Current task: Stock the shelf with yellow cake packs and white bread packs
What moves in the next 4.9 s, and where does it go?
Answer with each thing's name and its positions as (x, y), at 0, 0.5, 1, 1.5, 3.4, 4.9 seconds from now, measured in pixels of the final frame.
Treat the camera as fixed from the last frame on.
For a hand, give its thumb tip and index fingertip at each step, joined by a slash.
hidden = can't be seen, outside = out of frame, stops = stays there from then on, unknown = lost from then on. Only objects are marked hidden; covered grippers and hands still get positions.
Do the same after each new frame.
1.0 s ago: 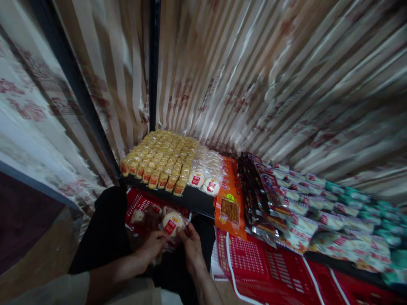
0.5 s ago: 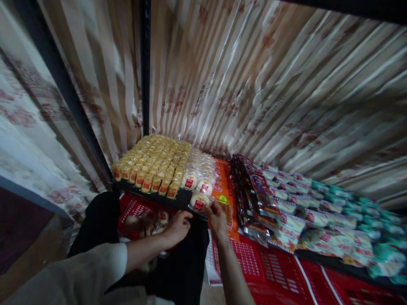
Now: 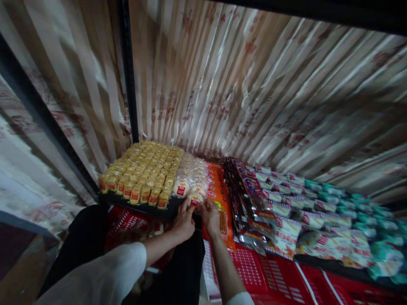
left hand: (190, 223)/(197, 207) (191, 221)/(198, 209) (193, 219)/(196, 217) (186, 223)/(193, 223) unknown
right hand: (202, 202)/(200, 202) (202, 204)/(205, 196) (198, 211)/(199, 199) (197, 212)/(196, 202) (145, 231)/(143, 227) (186, 198)/(186, 196)

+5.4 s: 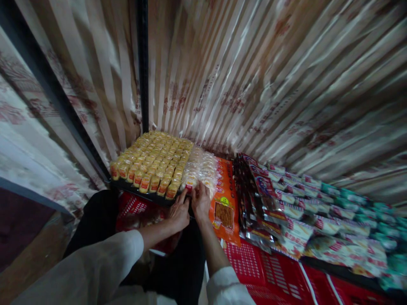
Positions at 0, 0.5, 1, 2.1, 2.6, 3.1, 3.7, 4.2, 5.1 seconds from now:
white bread pack with red label: hidden hidden hidden hidden (156, 223) (157, 228) (164, 235) (175, 231) (187, 192)
right hand: (195, 189)/(198, 181) (202, 202)/(199, 194) (202, 201)/(200, 193) (158, 230)/(154, 227) unknown

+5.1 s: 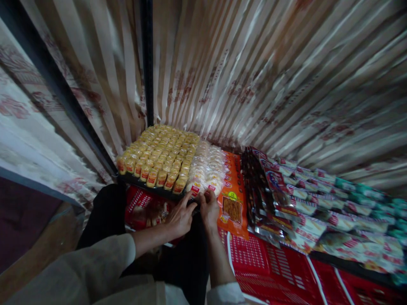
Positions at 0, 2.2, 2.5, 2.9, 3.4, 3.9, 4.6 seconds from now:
white bread pack with red label: hidden hidden hidden (162, 221) (187, 222) (213, 198) (213, 191)

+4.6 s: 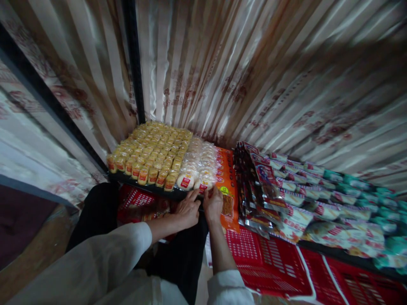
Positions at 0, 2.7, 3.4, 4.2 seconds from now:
white bread pack with red label: hidden (157, 215) (184, 212) (186, 185)
left hand: (195, 212)/(201, 209) (151, 212)/(151, 213) (167, 220)/(172, 218) (180, 209)/(187, 195)
right hand: (208, 189)/(211, 185) (156, 213)/(158, 214) (185, 215)/(188, 209) (190, 189)/(194, 184)

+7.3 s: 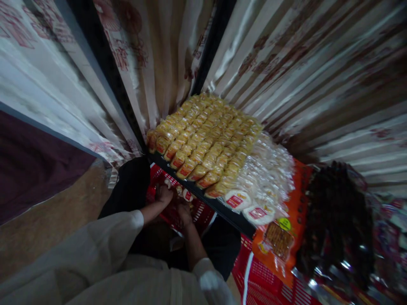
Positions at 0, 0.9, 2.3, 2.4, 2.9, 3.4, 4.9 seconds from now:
white bread pack with red label: hidden (200, 235) (256, 220) (257, 221) (259, 215) (259, 211) (257, 215)
left hand: (172, 189)/(170, 186) (181, 256)/(194, 260) (224, 237)/(239, 228) (224, 235)/(239, 226) (224, 231)/(239, 225) (224, 231)/(238, 226) unknown
right hand: (176, 194)/(173, 195) (212, 239)/(210, 228) (273, 229)/(278, 218) (267, 229)/(287, 222) (263, 223)/(281, 214) (261, 219)/(278, 210) unknown

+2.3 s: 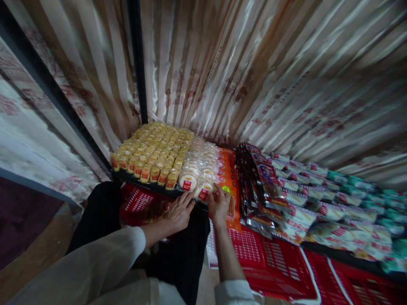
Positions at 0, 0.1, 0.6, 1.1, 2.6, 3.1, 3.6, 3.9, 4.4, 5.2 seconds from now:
white bread pack with red label: hidden hidden hidden hidden hidden hidden (157, 207) (158, 218) (193, 209) (204, 191)

